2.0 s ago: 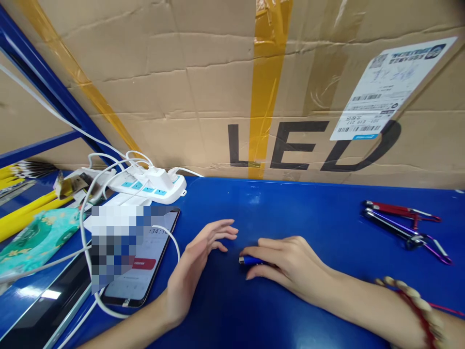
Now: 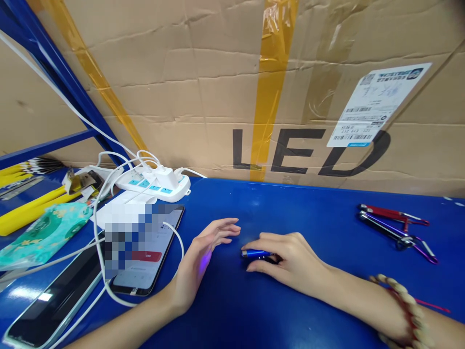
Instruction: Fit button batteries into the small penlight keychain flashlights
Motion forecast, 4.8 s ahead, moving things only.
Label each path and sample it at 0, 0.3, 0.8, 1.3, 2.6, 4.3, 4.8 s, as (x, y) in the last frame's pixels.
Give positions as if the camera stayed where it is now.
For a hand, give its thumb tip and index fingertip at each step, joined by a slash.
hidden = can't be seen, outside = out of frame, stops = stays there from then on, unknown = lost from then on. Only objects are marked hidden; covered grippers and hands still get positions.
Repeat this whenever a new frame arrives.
blue penlight: (256, 254) (255, 251) (255, 253) (252, 248) (252, 252) outside (380, 237)
red penlight: (383, 213) (383, 213) (383, 213) (383, 213) (383, 213) (383, 213) (336, 210)
right hand: (246, 266)/(242, 255) (248, 261)/(242, 252) (247, 262)/(242, 254) (248, 256)/(239, 248) (247, 261)/(240, 252) (384, 230)/(374, 207) unknown

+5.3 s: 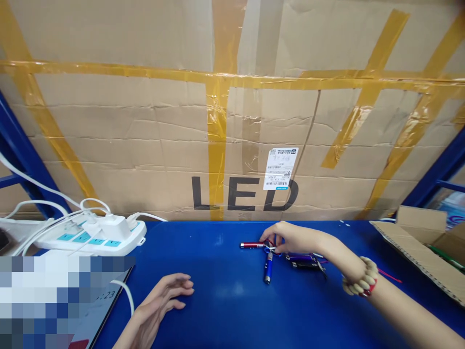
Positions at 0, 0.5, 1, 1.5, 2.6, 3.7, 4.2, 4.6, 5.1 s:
blue penlight: (268, 269) (268, 269) (268, 269) (268, 269) (244, 254) (166, 268) stops
red penlight: (251, 245) (256, 247) (256, 247) (256, 247) (244, 247) (165, 262) stops
red penlight: (298, 236) (298, 236) (262, 240) (261, 240) (243, 241) (166, 255) stops
black penlight: (304, 265) (304, 265) (304, 265) (302, 267) (249, 261) (158, 274) (178, 307) (181, 298) (175, 298)
purple penlight: (299, 258) (299, 258) (299, 258) (299, 258) (249, 257) (168, 272) stops
black carabiner clip: (322, 269) (322, 269) (322, 269) (322, 269) hidden hidden (206, 291) (200, 288) (203, 297)
left hand: (166, 291)/(187, 278) (170, 282)/(186, 279) (168, 282)/(186, 278) (163, 284)/(188, 278) (169, 291)/(189, 280) outside (183, 311)/(192, 293) (185, 309)/(197, 308) (187, 306)/(193, 306)
right hand: (277, 251)/(261, 245) (302, 237)/(294, 229) (279, 240)/(269, 239) (312, 278)/(304, 266) (259, 267)/(239, 241) (184, 280)/(178, 265) (198, 297)/(197, 304) (197, 285)/(192, 274) (198, 291)/(194, 294)

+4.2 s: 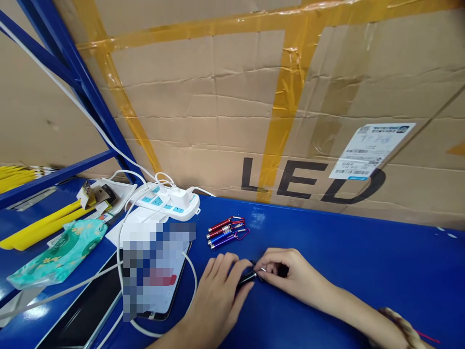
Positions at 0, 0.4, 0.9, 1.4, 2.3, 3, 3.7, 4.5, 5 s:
black penlight: (247, 279) (246, 274) (241, 275) (239, 281) (243, 286) (237, 284) (233, 287) (241, 288) (250, 299)
black carabiner clip: (266, 269) (264, 268) (266, 276) (260, 257) (261, 270) (254, 278) (252, 278) (253, 274) (261, 250)
silver end cap: hidden (256, 267) (254, 268) (251, 269) (255, 278) hidden hidden (249, 279) (263, 287)
left hand: (245, 278)/(250, 266) (244, 277)/(254, 278) (248, 276)/(252, 277) (250, 277)/(252, 278) (254, 283)/(262, 275) (250, 273)/(251, 287) (248, 269)/(243, 300) (252, 279)/(248, 300) (262, 297)/(259, 311)
right hand: (256, 271)/(254, 275) (259, 264)/(249, 250) (259, 268)/(251, 267) (263, 254)/(253, 247) (260, 257)/(251, 260) (249, 286)/(240, 270) (256, 282)/(241, 262) (258, 278)/(251, 285) (265, 258)/(253, 249)

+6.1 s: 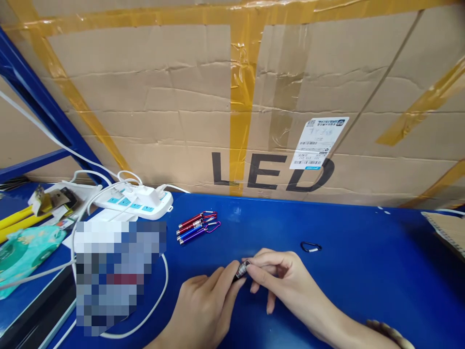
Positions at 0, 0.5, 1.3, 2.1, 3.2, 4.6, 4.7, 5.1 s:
black penlight: (236, 274) (233, 285) (235, 292) (234, 285) (222, 283) hidden hidden hidden
black carabiner clip: (311, 247) (311, 247) (311, 247) (311, 247) (296, 252) hidden hidden hidden
silver end cap: (244, 266) (240, 274) (238, 274) (249, 254) (295, 239) stops
left hand: (240, 283)/(242, 266) (236, 283)/(247, 290) (238, 289)/(250, 292) (236, 281)/(240, 281) (224, 274)/(233, 267) (212, 257)/(219, 248) (210, 254)/(216, 243) (197, 245)/(202, 231)
right hand: (244, 270)/(238, 272) (241, 280)/(233, 276) (237, 279)/(235, 282) (253, 257)/(247, 259) (318, 251)/(303, 251) (253, 259)/(255, 260) (256, 253)/(255, 254) (277, 237)/(268, 234)

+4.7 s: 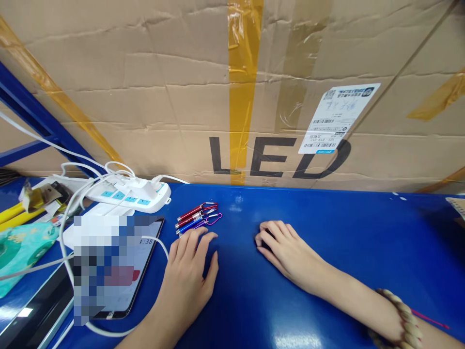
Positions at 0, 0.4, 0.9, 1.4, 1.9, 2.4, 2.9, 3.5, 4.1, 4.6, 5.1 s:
purple penlight: (193, 228) (197, 226) (205, 236) (227, 273) (230, 269) (229, 277) (231, 274) (231, 283) (230, 293) (242, 304) (231, 294)
purple carabiner clip: (214, 219) (213, 219) (213, 226) (249, 260) (250, 268) (242, 273) (242, 276) (243, 277) (247, 265) (254, 242) (314, 237)
silver end cap: hidden hidden hidden (241, 260) (240, 268) hidden hidden hidden (246, 278) (253, 292) (244, 277)
left hand: (211, 249)/(217, 237) (197, 240)/(202, 225) (202, 246)/(213, 234) (222, 276)/(238, 262) (225, 267)/(236, 262) (233, 278)/(237, 283) (230, 272)/(238, 282) (234, 277)/(243, 287) (242, 286)/(247, 293) (247, 305)/(255, 301) (244, 288)/(249, 283)
right hand: (261, 245)/(259, 246) (282, 228)/(273, 225) (279, 231)/(269, 223) (252, 264)/(242, 253) (256, 262)/(240, 253) (249, 278)/(235, 262) (246, 283)/(232, 262) (249, 281)/(240, 278) (254, 272)/(238, 257) (261, 250)/(247, 231) (318, 230)/(326, 241)

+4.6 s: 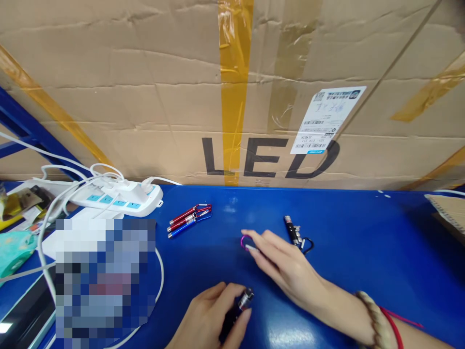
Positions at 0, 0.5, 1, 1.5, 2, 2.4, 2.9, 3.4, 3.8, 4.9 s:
blue penlight: (182, 228) (182, 228) (182, 228) (182, 228) (182, 228) (182, 228) (182, 228) (182, 228) (182, 228) (222, 289)
purple penlight: (236, 308) (225, 298) (234, 296) (229, 291) (240, 306) (268, 268) (278, 244) (289, 257) (278, 252) (278, 252)
purple carabiner clip: (248, 243) (306, 236) (311, 243) stops
silver end cap: (248, 295) (238, 280) (243, 285) (238, 281) (259, 272) (296, 231) (297, 229) (297, 229) hidden hidden
left hand: (242, 308)/(250, 304) (238, 292)/(243, 286) (231, 295)/(239, 280) (229, 294)/(236, 281) (261, 308)/(248, 321) (271, 272)/(279, 271) (274, 248)/(282, 241) (278, 260)/(293, 256) (214, 243)/(224, 225) (195, 316)/(215, 288)
right hand: (255, 252)/(240, 233) (310, 230)/(318, 239) (239, 277)/(246, 290) (234, 288)/(234, 288) (267, 271)/(262, 274) (308, 235)/(304, 237) (319, 236)/(311, 239) (313, 224)/(308, 229) (299, 222)/(301, 226) (213, 300)/(214, 298)

